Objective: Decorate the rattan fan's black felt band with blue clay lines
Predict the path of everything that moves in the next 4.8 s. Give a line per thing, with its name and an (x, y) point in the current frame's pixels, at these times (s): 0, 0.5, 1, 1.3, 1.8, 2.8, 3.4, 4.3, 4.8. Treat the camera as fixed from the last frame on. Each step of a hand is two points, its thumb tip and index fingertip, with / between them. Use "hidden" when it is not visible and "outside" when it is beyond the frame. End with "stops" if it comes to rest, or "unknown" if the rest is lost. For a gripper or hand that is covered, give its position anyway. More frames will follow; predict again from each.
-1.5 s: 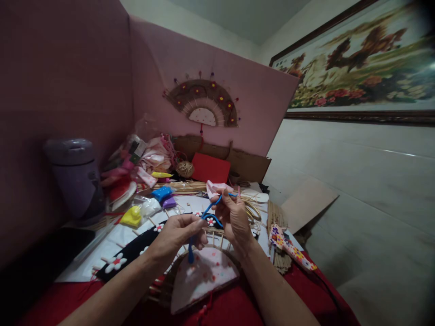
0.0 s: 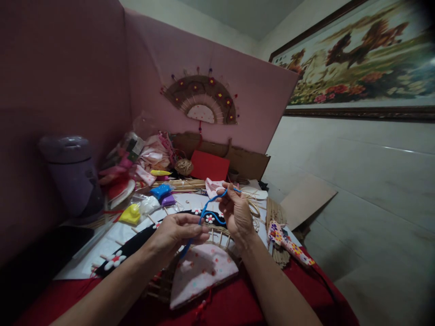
thin blue clay strand: (202, 216) (202, 217) (200, 219) (201, 221) (198, 214) (172, 192) (174, 190) (175, 194) (167, 192)
floral-patterned hot glue gun: (284, 241) (284, 241) (284, 241) (284, 241) (284, 241) (284, 241) (289, 241) (298, 228) (253, 215)
left hand: (206, 227)/(204, 222) (204, 220)/(201, 226) (205, 227)/(199, 221) (203, 220)/(205, 220) (201, 222)/(195, 222) (169, 193)/(169, 191) (171, 191)/(171, 191) (176, 195)/(175, 196) (166, 190)/(165, 191)
right hand: (228, 184)/(225, 185) (227, 185)/(224, 185) (228, 184)/(225, 185) (228, 184)/(225, 185) (229, 184)/(223, 186) (210, 192)/(212, 197) (290, 232)/(293, 227) (295, 234)/(294, 223) (251, 224)/(258, 234)

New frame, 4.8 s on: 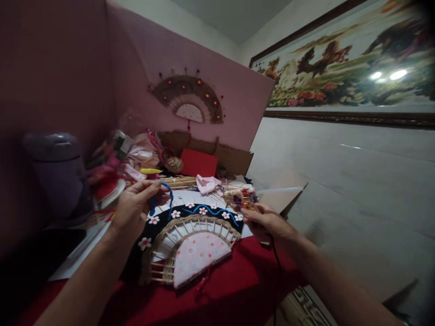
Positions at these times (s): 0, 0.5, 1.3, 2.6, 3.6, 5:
thin blue clay strand: (166, 186) (155, 184) (154, 184) (152, 186) stops
floral-patterned hot glue gun: (243, 199) (194, 199) (193, 199) (181, 199) stops
left hand: (165, 183)/(163, 186) (154, 178)/(150, 184) (152, 177)/(150, 182) (150, 179)/(149, 183) stops
right hand: (241, 209)/(247, 217) (192, 201)/(202, 213) (189, 202)/(201, 211) (174, 201)/(189, 215) (170, 202)/(186, 216) (174, 208)/(187, 215)

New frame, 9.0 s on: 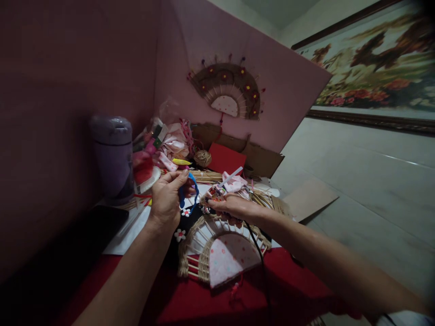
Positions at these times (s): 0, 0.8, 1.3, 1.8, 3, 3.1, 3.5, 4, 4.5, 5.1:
floral-patterned hot glue gun: hidden (215, 199) (215, 201) hidden (206, 212) (206, 211) (201, 211) (196, 208) stops
left hand: (193, 170)/(187, 175) (192, 170)/(187, 175) (192, 170)/(186, 174) (192, 171)/(186, 175) (190, 168)/(186, 175) (188, 168)/(185, 174) (185, 166)/(182, 173) (183, 165)/(180, 173) (182, 165)/(179, 172) (180, 164)/(176, 171)

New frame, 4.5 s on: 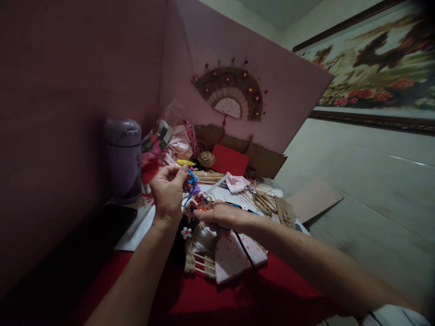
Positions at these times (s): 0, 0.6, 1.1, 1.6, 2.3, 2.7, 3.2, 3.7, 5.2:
thin blue clay strand: (194, 179) (192, 180) (184, 188) (180, 190) (178, 190) (177, 191) stops
floral-patterned hot glue gun: (200, 206) (200, 206) (196, 208) (195, 213) (194, 212) (194, 212) (194, 216) (196, 221) (198, 235)
left hand: (189, 164)/(186, 172) (187, 163)/(183, 170) (182, 170)/(176, 176) (175, 172)/(172, 179) (174, 172)/(169, 180) stops
right hand: (188, 213)/(207, 223) (188, 216)/(207, 225) (183, 218)/(203, 228) (182, 222)/(204, 235) (182, 221)/(197, 235) (182, 220)/(198, 235) (181, 225)/(201, 238) (182, 230)/(202, 244) (186, 247)/(207, 265)

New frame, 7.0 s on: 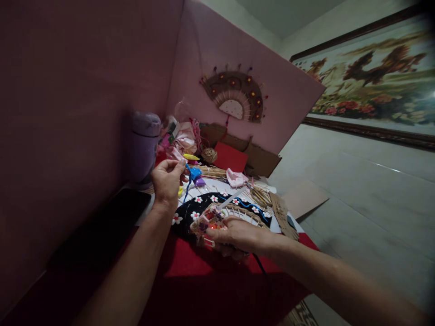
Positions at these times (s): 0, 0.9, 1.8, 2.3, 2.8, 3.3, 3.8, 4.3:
thin blue clay strand: (190, 176) (189, 175) (192, 173) (199, 171) (206, 172) (233, 164) (219, 173) (210, 174)
floral-patterned hot glue gun: (213, 223) (224, 214) (314, 195) (299, 218) stops
left hand: (187, 159)/(183, 166) (187, 160)/(183, 166) (191, 161)/(185, 164) (199, 164)/(195, 162) (207, 165)/(201, 164) (233, 155)/(228, 157) (226, 164)/(222, 166) (214, 172)/(210, 175)
right hand: (205, 231)/(222, 250) (216, 217)/(215, 235) (308, 195)/(298, 200) (301, 222)/(297, 216) (293, 205)/(290, 206) (236, 198)/(229, 186) (215, 188)/(216, 186) (210, 183)/(210, 181)

